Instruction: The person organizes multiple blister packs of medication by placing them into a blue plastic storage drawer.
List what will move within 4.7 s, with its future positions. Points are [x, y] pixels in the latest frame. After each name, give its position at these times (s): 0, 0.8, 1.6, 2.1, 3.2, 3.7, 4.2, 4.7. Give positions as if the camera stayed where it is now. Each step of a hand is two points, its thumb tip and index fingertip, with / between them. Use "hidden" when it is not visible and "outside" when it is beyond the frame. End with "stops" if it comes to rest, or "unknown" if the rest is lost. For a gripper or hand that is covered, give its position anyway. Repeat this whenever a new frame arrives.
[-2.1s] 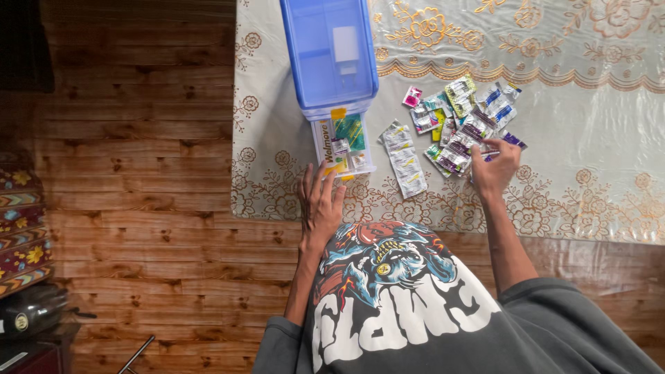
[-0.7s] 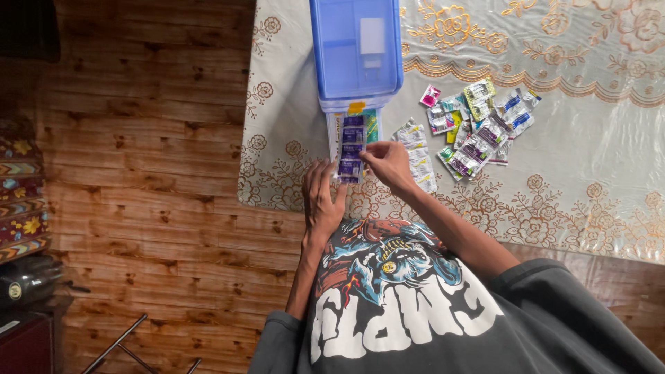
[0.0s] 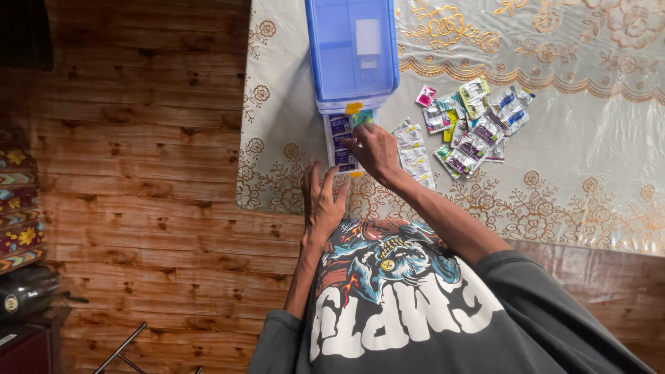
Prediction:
white blister strip with yellow marks: [417, 166] [413, 173] [360, 149] [355, 141] [364, 138] hidden hidden hidden
clear plastic drawer with yellow handle: [351, 143] [351, 143] [351, 143] [351, 143] [352, 140] [350, 120] hidden hidden
clear plastic drawer with yellow handle: hidden hidden hidden hidden hidden [350, 116] [350, 118] [350, 138]
silver and purple blister strip: [475, 144] [475, 144] [475, 144] [475, 144] [475, 144] [475, 144] [475, 144] [487, 136]
left hand: [347, 183]/[335, 167] [358, 172]/[347, 156] [350, 181]/[342, 157] [359, 170]/[343, 144] [351, 170]/[326, 139] [340, 119]/[316, 98] [341, 133]/[324, 122] [312, 166]/[317, 169]
right hand: [344, 142]/[359, 139] [414, 173]/[431, 168] [375, 152]/[374, 143] [366, 140]/[364, 130] [353, 164]/[373, 120] [372, 113]/[387, 88] [387, 114]/[386, 115] [474, 147]/[510, 144]

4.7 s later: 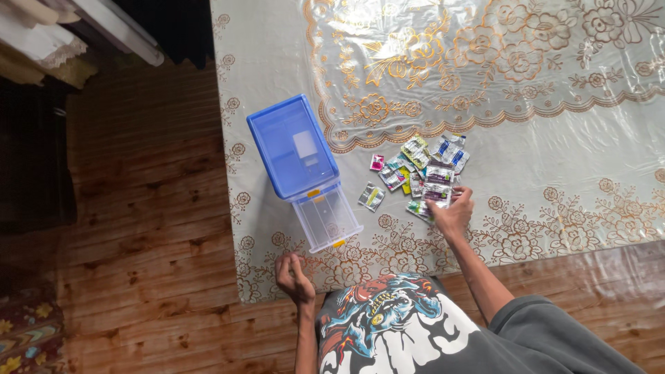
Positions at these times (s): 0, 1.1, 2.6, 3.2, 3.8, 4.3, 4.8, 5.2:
silver and purple blister strip: [437, 188] [312, 220] stops
silver blister pack with maroon edge: [450, 199] [450, 199] [348, 218] [324, 222] [314, 210] [315, 205] stops
left hand: [292, 256]/[299, 257] [311, 253]/[306, 250] [310, 253]/[308, 252] [330, 243]/[317, 233] [329, 244]/[318, 235] [329, 244]/[318, 237] [328, 244]/[318, 239] [306, 222]/[267, 198]
right hand: [429, 200]/[457, 190] [316, 229]/[308, 212] [347, 223]/[344, 190] [328, 226]/[332, 218] [326, 207]/[315, 188] [326, 205]/[316, 202] [321, 202]/[313, 189] [330, 202]/[316, 195]

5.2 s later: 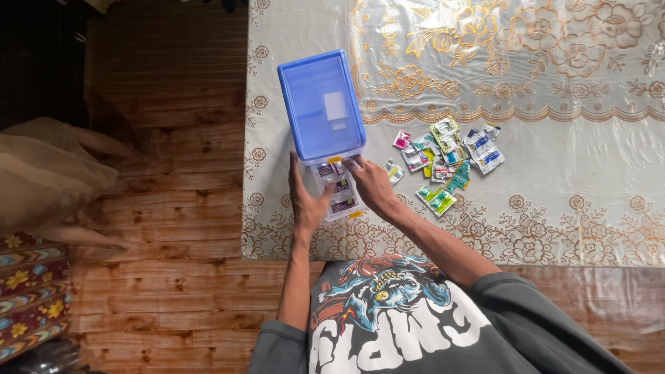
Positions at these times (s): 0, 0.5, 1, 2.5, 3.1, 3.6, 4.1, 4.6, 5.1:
silver blister pack with maroon edge: [342, 169] [351, 164] [356, 167] [356, 167] [356, 167] [356, 167] hidden hidden hidden
silver blister pack with blue labels: [484, 153] [484, 153] [484, 153] [484, 153] [483, 153] [365, 190] [349, 186] [365, 183] [390, 180]
left hand: [332, 185]/[296, 154] [324, 162]/[320, 140] [328, 164]/[326, 146] [367, 187]/[358, 175] [358, 202]/[353, 191] [338, 216]/[333, 206] [348, 214]/[336, 200] [346, 215]/[338, 209] [341, 211]/[339, 208]
right hand: [357, 169]/[344, 159] [357, 180]/[356, 162] [399, 197]/[399, 184] [461, 186]/[468, 175] [479, 167]/[488, 162] [364, 193]/[360, 177] [360, 186]/[354, 174] [359, 194]/[357, 184] [463, 167]/[468, 151]

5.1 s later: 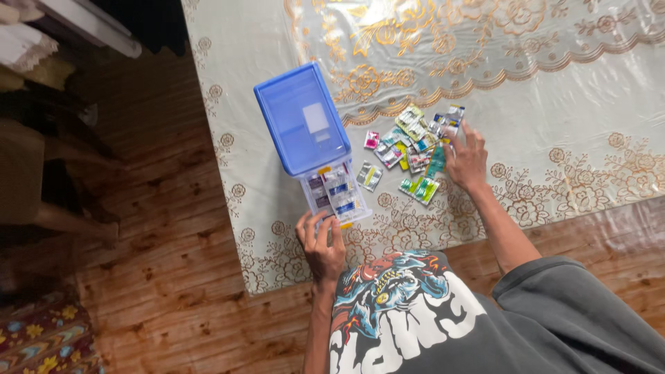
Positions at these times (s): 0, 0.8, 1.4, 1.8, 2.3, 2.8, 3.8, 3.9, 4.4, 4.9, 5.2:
pale yellow and silver blister pack: [412, 122] [422, 123] [370, 197] [344, 182] [326, 179] [320, 185] stops
bright green blister pack: [420, 189] [420, 189] [420, 189] [420, 189] [420, 189] [424, 189] [329, 206] [330, 207] [331, 215] [333, 208] [333, 208]
left hand: [335, 222]/[333, 220] [327, 221]/[324, 219] [324, 219]/[326, 218] [323, 222]/[327, 223] [318, 231]/[320, 232] [327, 228]/[327, 230] [321, 231]/[322, 232] [320, 233]/[321, 233] [321, 233]/[322, 233] [325, 234]/[323, 233] [349, 224]/[337, 212]
right hand: [446, 148]/[447, 131] [423, 138]/[427, 135] [385, 180]/[379, 177] [341, 199]/[338, 191] [339, 195]/[324, 178] [424, 182]/[427, 174] [330, 218]/[329, 204] [331, 220]/[328, 204] [335, 214]/[330, 208] [343, 206]/[339, 193] [349, 196]/[341, 189]

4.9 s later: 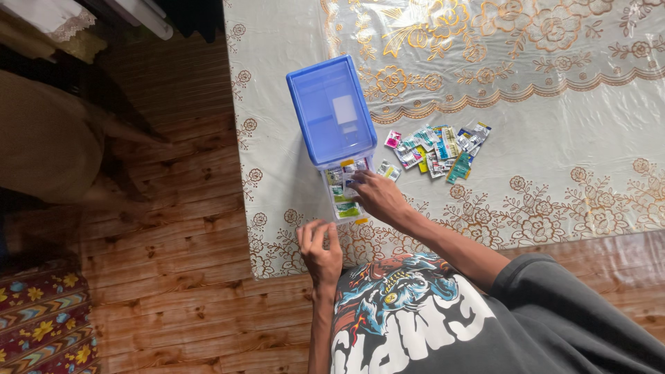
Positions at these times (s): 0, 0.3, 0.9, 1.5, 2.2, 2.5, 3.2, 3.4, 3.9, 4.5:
teal blister strip: [459, 167] [459, 167] [459, 167] [459, 167] [459, 166] [449, 159] [371, 200] [416, 183] [443, 180] [443, 180]
white, blue and yellow blister pack: [446, 142] [446, 142] [446, 142] [446, 142] [446, 142] [446, 142] [446, 142] [446, 142] [448, 141] [387, 165]
left hand: [333, 225]/[331, 224] [358, 218]/[346, 205] [359, 216]/[343, 206] [358, 216]/[348, 209] [338, 221]/[337, 218] [332, 221]/[331, 219] [346, 225]/[348, 226] [336, 225]/[338, 226] stops
right hand: [353, 200]/[349, 187] [360, 191]/[352, 183] [369, 182]/[358, 175] [369, 188]/[358, 184] [453, 171]/[474, 162] [444, 163]/[449, 162] [376, 204]/[372, 200] [422, 177]/[422, 174] [443, 158]/[458, 153] [403, 178]/[403, 171]

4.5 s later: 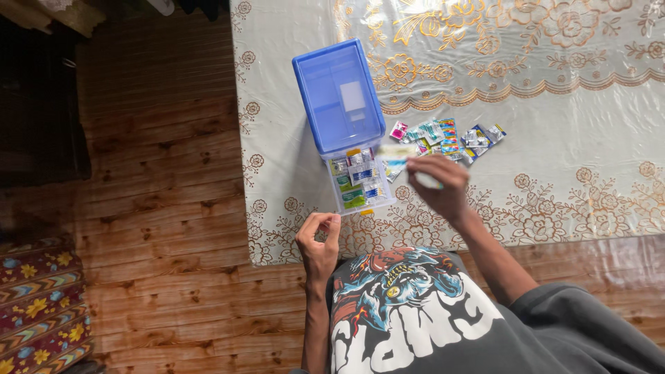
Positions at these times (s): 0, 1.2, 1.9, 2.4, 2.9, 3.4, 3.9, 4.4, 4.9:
teal blister strip: [449, 176] [449, 176] [449, 176] [449, 176] [438, 176] [337, 176] [343, 173] stops
white, blue and yellow blister pack: [397, 157] [359, 164] stops
small silver and navy blister pack: [475, 138] [474, 139] [374, 194] stops
right hand: [410, 172]/[410, 165] [473, 154]/[476, 139] [382, 198]/[368, 193] [404, 186]/[401, 175] [440, 190]/[437, 181] [347, 191]/[335, 177] [416, 162]/[414, 156] [436, 184]/[437, 178] [416, 167]/[434, 133]

